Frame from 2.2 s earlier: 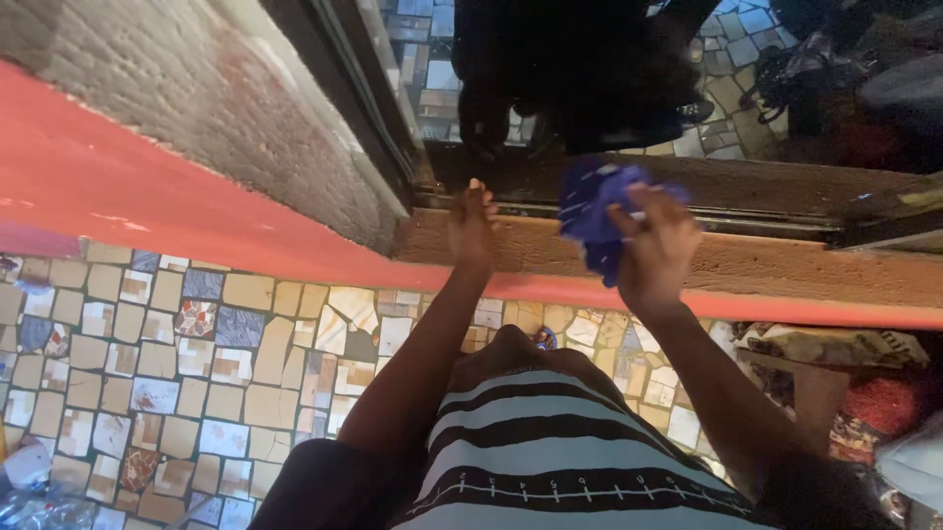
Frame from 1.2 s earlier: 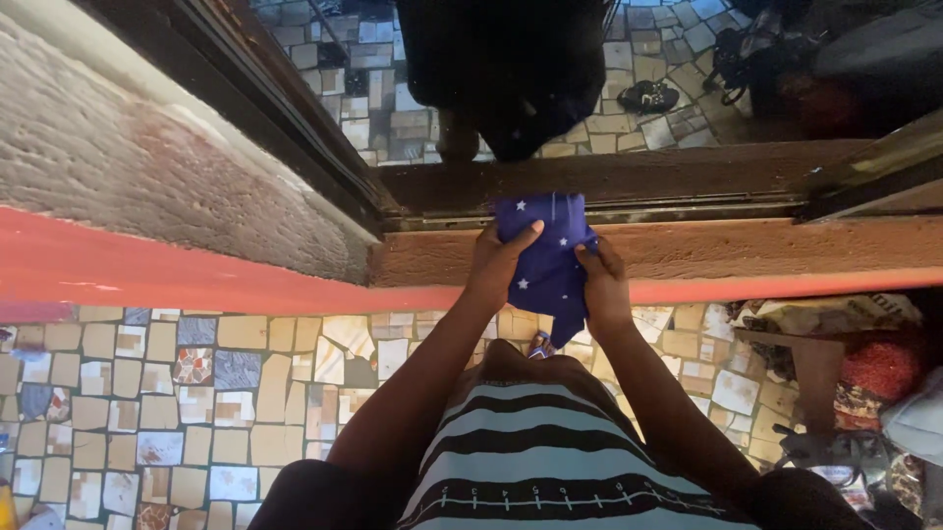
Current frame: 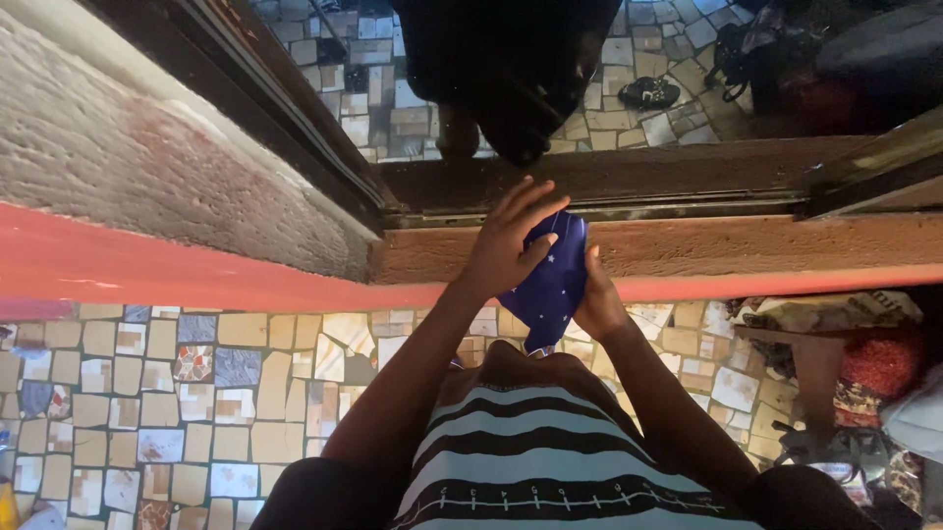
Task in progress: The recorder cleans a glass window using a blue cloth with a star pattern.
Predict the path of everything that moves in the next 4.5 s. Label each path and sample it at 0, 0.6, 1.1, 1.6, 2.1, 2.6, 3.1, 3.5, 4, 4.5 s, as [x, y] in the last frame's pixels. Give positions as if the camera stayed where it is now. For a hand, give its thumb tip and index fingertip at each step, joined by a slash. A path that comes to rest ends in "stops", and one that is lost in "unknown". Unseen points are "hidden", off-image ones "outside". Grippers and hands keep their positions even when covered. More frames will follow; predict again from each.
blue star-patterned cloth: [551, 280] [539, 294] [539, 298] [549, 278] [557, 222] [601, 130] [641, 143] [549, 127] [663, 130] [636, 120]
left hand: [552, 236]/[562, 194] [561, 246]/[551, 232] [564, 240]/[557, 231] [526, 228]/[521, 217] [554, 211]/[537, 194] [557, 170]/[559, 139] [491, 123]/[487, 121] [497, 132]/[494, 128] [491, 122]/[503, 126] [496, 140]/[495, 137]
right hand: [598, 246]/[554, 241] [606, 250]/[556, 239] [557, 291]/[545, 264] [568, 281]/[557, 260] [540, 262]/[577, 224] [561, 145]/[605, 132] [631, 151]/[701, 156] [498, 155]/[551, 119] [648, 123]/[725, 133] [593, 142]/[646, 101]

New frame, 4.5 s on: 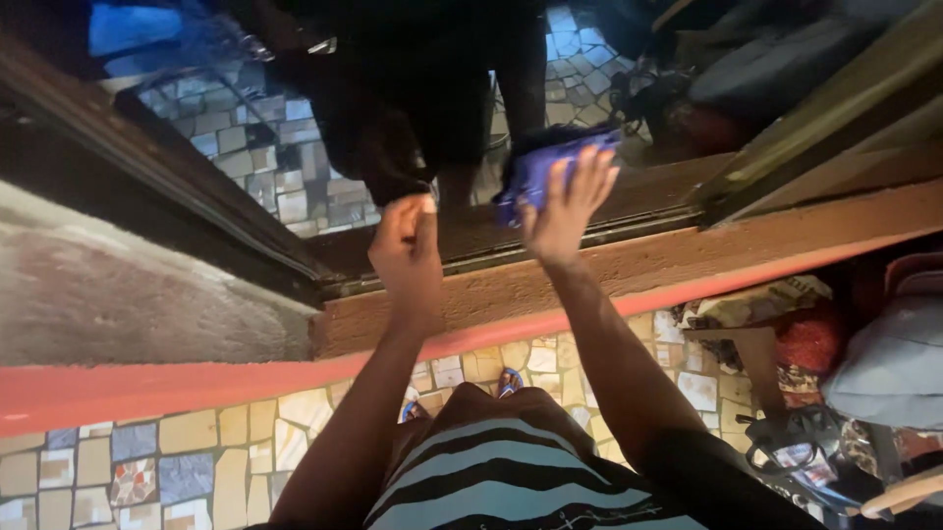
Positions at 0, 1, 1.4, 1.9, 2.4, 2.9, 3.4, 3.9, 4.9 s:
blue star-patterned cloth: [554, 174] [624, 180] [636, 162] [611, 217] [568, 235] [569, 220] [507, 234] [586, 228] [518, 227]
left hand: [429, 210]/[429, 206] [390, 217]/[410, 211] [381, 222]/[401, 216] [383, 220]/[399, 220] [393, 215]/[410, 218] [382, 247]/[420, 250] [355, 249]/[393, 243] [339, 250]/[379, 242] [349, 260]/[391, 239]
right hand: [522, 195]/[558, 157] [593, 192]/[659, 166] [603, 173]/[674, 146] [633, 201]/[665, 203] [608, 217]/[595, 208] [610, 191]/[603, 180] [543, 213]/[520, 207] [598, 192]/[576, 179] [509, 235]/[553, 200]

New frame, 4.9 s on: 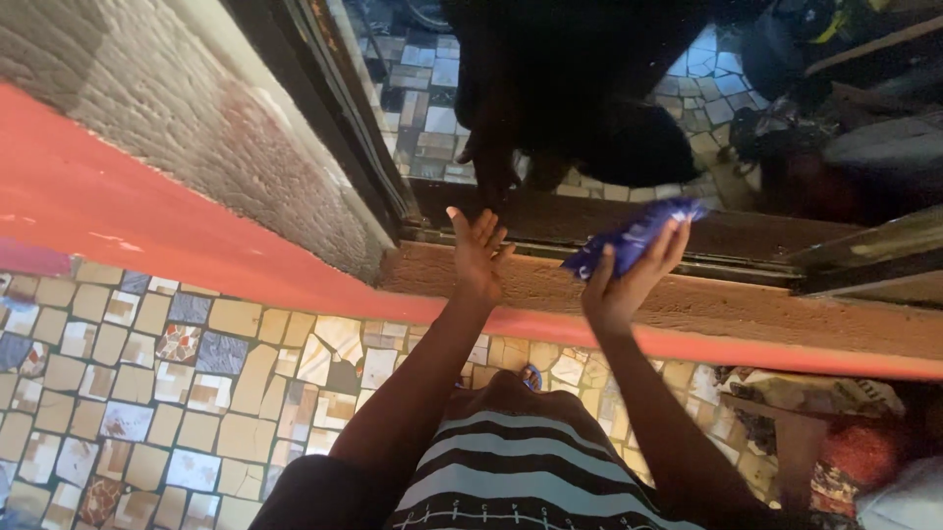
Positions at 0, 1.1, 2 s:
blue star-patterned cloth: [637, 238] [580, 225] [622, 243]
left hand: [451, 214]/[488, 210] [443, 215]/[478, 206] [438, 245]/[477, 233]
right hand: [622, 244]/[686, 224] [548, 236]/[532, 210] [595, 268]/[557, 259]

